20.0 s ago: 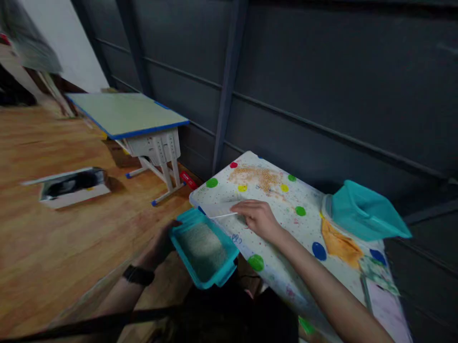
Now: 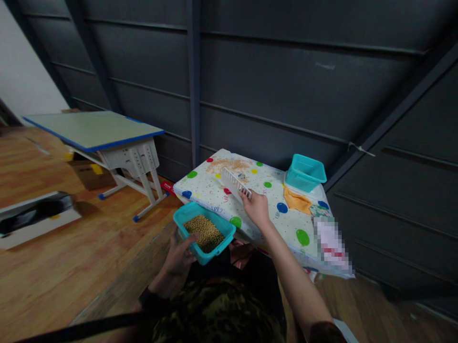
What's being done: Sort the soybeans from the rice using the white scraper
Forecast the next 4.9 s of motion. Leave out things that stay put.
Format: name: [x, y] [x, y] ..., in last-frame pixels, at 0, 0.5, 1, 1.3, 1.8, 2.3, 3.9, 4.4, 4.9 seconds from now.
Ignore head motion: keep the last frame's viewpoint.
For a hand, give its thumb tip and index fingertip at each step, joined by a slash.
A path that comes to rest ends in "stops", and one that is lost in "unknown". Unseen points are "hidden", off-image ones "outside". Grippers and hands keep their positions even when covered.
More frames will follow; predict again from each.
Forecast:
white scraper: [235, 183] [229, 188] [227, 207] [244, 180] [234, 182] [227, 187] [228, 194] [228, 197] [226, 202]
right hand: [241, 193]/[241, 198] [237, 195]/[237, 199] [239, 210]/[234, 212] [252, 187]/[251, 187] [243, 187]/[241, 186] [237, 191]/[234, 190] [237, 200]/[233, 200] [236, 202]/[234, 206] [235, 207]/[231, 209]

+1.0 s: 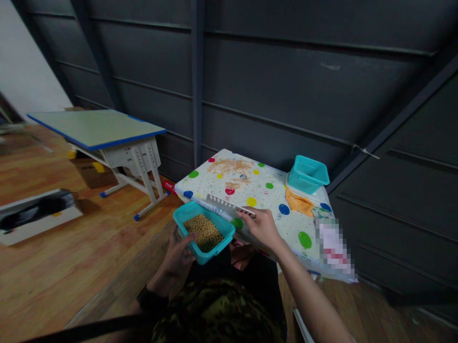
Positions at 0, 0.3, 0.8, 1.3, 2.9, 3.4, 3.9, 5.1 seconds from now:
white scraper: [229, 208] [246, 181] [236, 183] [229, 187] [230, 195] [230, 197] [227, 202] [256, 202]
right hand: [241, 211]/[235, 213] [254, 188]/[252, 188] [245, 188]/[243, 187] [239, 192]/[235, 190] [239, 201]/[234, 200] [238, 202]/[235, 207] [237, 207]/[233, 210] [265, 207]/[264, 213]

